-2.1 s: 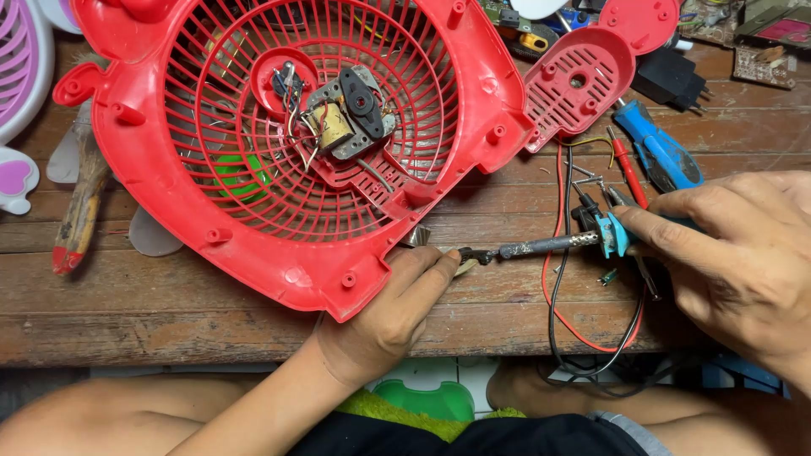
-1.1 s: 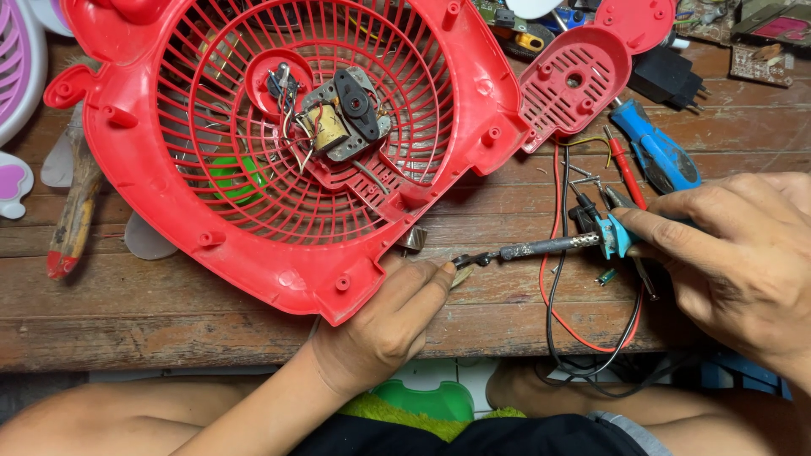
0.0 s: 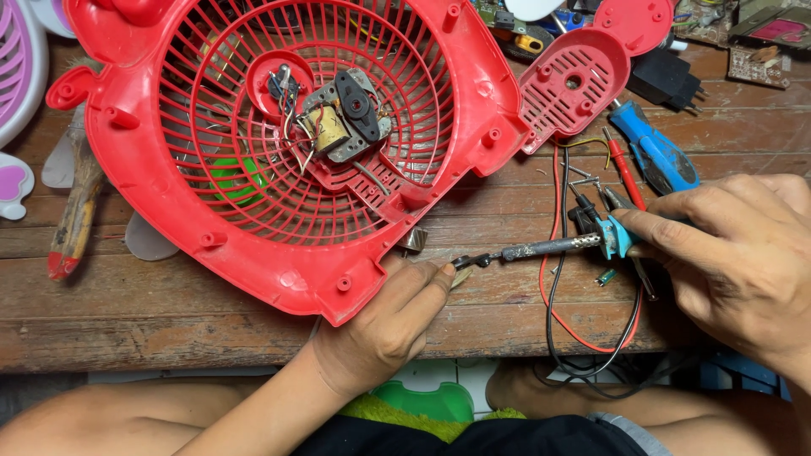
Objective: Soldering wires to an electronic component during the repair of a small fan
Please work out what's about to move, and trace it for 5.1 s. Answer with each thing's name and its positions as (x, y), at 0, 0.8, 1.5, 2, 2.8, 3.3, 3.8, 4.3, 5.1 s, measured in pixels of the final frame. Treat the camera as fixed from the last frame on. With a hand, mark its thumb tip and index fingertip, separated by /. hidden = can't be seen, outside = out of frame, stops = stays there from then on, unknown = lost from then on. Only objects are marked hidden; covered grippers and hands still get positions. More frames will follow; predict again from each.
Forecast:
soldering iron with teal handle: (612, 237) (625, 238) (616, 240) (614, 243) (612, 243) (611, 242) (630, 239) (635, 235) (619, 247)
left hand: (437, 286)/(449, 267) (438, 281)/(425, 298) (435, 281)/(426, 296) (439, 277)/(421, 304) (439, 278)/(425, 301) (437, 278)/(428, 296) (434, 279)/(437, 282) (447, 273)/(459, 254) (464, 272)/(464, 266)
right hand: (632, 241)/(621, 213) (643, 239)/(646, 224) (652, 234)/(633, 224) (646, 239)/(628, 227) (639, 242)/(627, 231) (638, 242)/(625, 232) (654, 241)/(646, 230) (651, 241)/(655, 222) (659, 251)/(638, 230)

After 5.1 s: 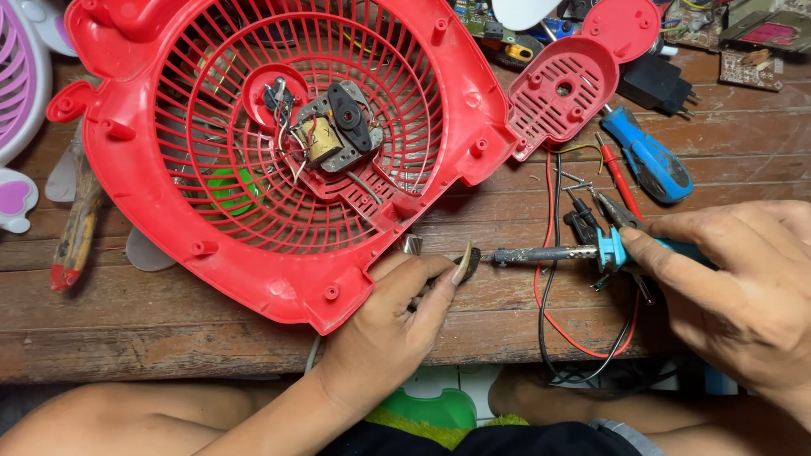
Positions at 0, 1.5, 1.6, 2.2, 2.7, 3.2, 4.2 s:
left hand: (454, 278)/(453, 272) (470, 298)/(470, 260) (464, 290)/(473, 266) (452, 287)/(466, 267) (449, 286)/(462, 273) stops

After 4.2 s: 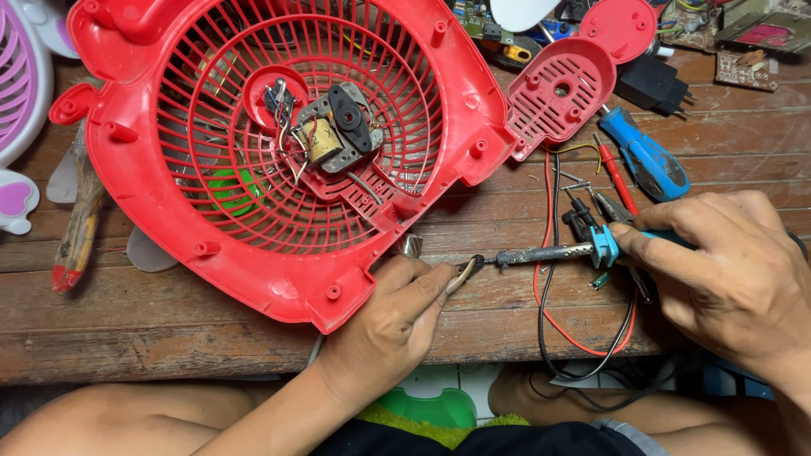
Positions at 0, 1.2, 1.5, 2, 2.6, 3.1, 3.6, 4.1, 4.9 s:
soldering iron with teal handle: (603, 247) (625, 265) (618, 272) (608, 269) (597, 261) stops
small black motor bracket: (469, 266) (469, 283) (468, 267) (470, 268) (472, 262) stops
left hand: (445, 285)/(461, 271) (486, 309)/(472, 294) (468, 289)/(470, 286) (498, 310)/(489, 297) (485, 302)/(487, 292) (485, 291)/(488, 288) stops
right hand: (634, 247)/(621, 239) (644, 280)/(642, 253) (636, 283)/(635, 258) (639, 280)/(628, 255) (640, 278)/(618, 253) (644, 281)/(610, 254) (641, 281)/(606, 256) (651, 273)/(609, 257) (645, 276)/(611, 252)

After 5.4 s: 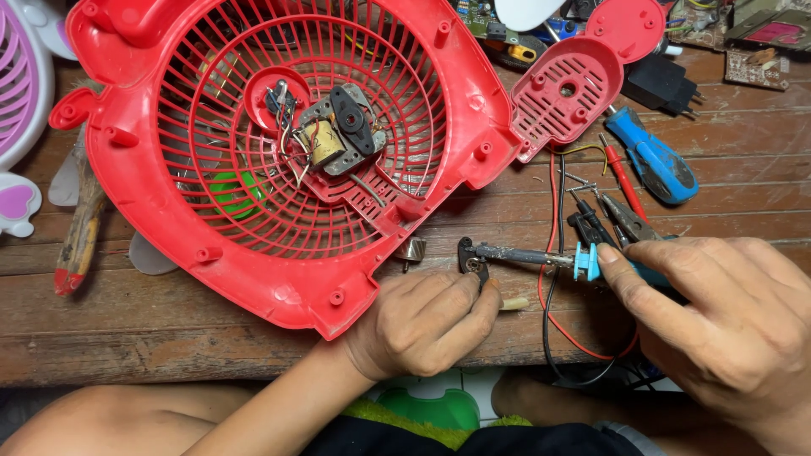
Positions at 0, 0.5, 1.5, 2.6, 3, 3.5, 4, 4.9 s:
soldering iron with teal handle: (587, 262) (589, 261) (615, 253) (637, 259) (631, 261) (616, 270) (614, 270) (607, 268)
left hand: (492, 297)/(493, 290) (491, 295)/(493, 291) (456, 297)/(472, 274) (468, 282)/(447, 258) (452, 275)/(450, 275) (435, 275)/(441, 273) (438, 273)/(446, 269) (450, 274)/(436, 289)
right hand: (646, 288)/(606, 261) (650, 279)/(607, 258) (637, 262)/(636, 239) (650, 274)/(655, 251) (645, 278)/(648, 250) (655, 285)/(633, 253) (664, 287)/(631, 258) (661, 290)/(626, 261)

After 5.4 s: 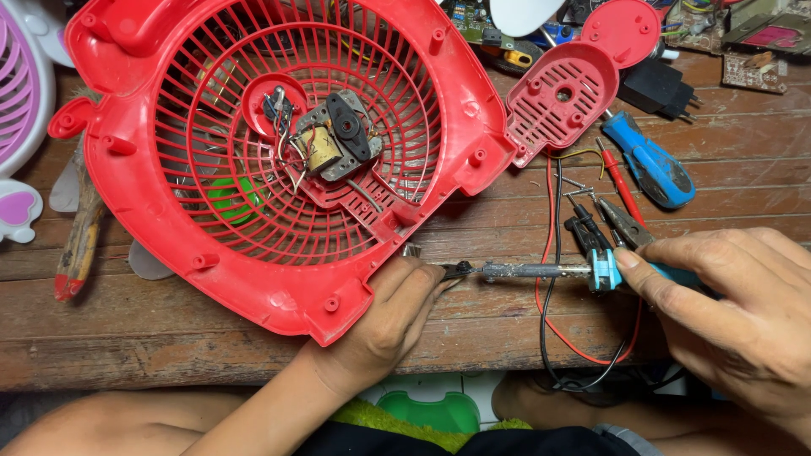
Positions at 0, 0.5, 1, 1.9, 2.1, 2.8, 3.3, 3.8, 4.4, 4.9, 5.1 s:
soldering iron with teal handle: (603, 270) (603, 267) (640, 253) (602, 272) (601, 271) (674, 230) (645, 256) (642, 265) (634, 268) (616, 277) (613, 273)
left hand: (444, 277)/(431, 295) (438, 273)/(432, 293) (436, 281)/(433, 285) (438, 277)/(439, 280) (437, 274)/(437, 282) (427, 280)/(434, 273) (448, 289)/(457, 268) (437, 273)/(452, 253) (432, 277)/(450, 254) (418, 278)/(429, 264) (427, 276)/(430, 264)
right hand: (654, 288)/(622, 258) (656, 282)/(622, 257) (657, 261)/(659, 238) (637, 303)/(619, 259) (643, 292)/(619, 257) (684, 256)/(696, 216) (658, 270)/(669, 248) (658, 281)/(663, 254) (645, 289)/(653, 255) (637, 294)/(634, 262) (639, 297)/(631, 260)

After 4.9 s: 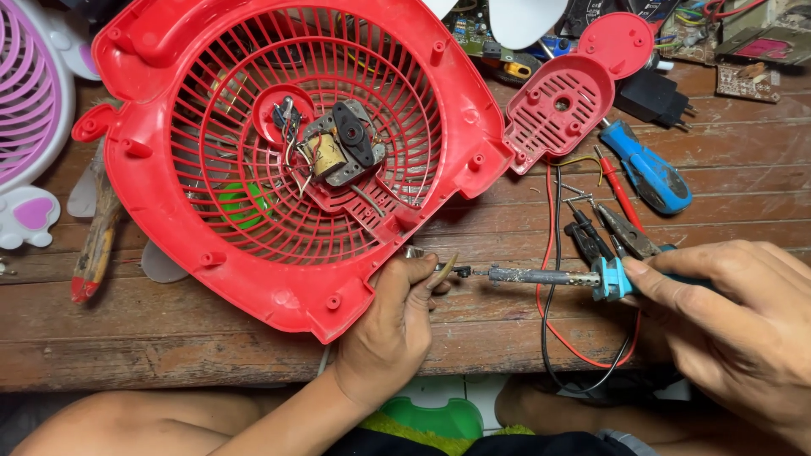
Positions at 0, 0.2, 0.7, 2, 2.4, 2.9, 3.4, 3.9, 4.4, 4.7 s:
soldering iron with teal handle: (611, 279) (608, 276) (598, 276) (596, 275) (597, 275) (637, 260) (641, 261) (636, 268) (638, 272) (632, 274)
small black motor bracket: (454, 271) (453, 268) (455, 270) (455, 270) (458, 271) (472, 284) (473, 281) (472, 284) (470, 268) (471, 267)
left hand: (419, 281)/(429, 266) (427, 278)/(430, 267) (428, 277)/(437, 272) (429, 280)/(435, 274) (428, 283)/(432, 272) (447, 281)/(456, 270) (452, 292)/(463, 266) (431, 299)/(462, 272) (420, 293)/(460, 253) (417, 285)/(458, 253)
right hand: (631, 295)/(627, 264) (634, 298)/(624, 262) (631, 293)/(616, 263) (636, 286)/(614, 263) (636, 288)/(613, 268) (647, 274)/(658, 252) (650, 274)/(664, 252) (644, 283)/(655, 258) (658, 287)/(659, 255) (643, 304)/(652, 262)

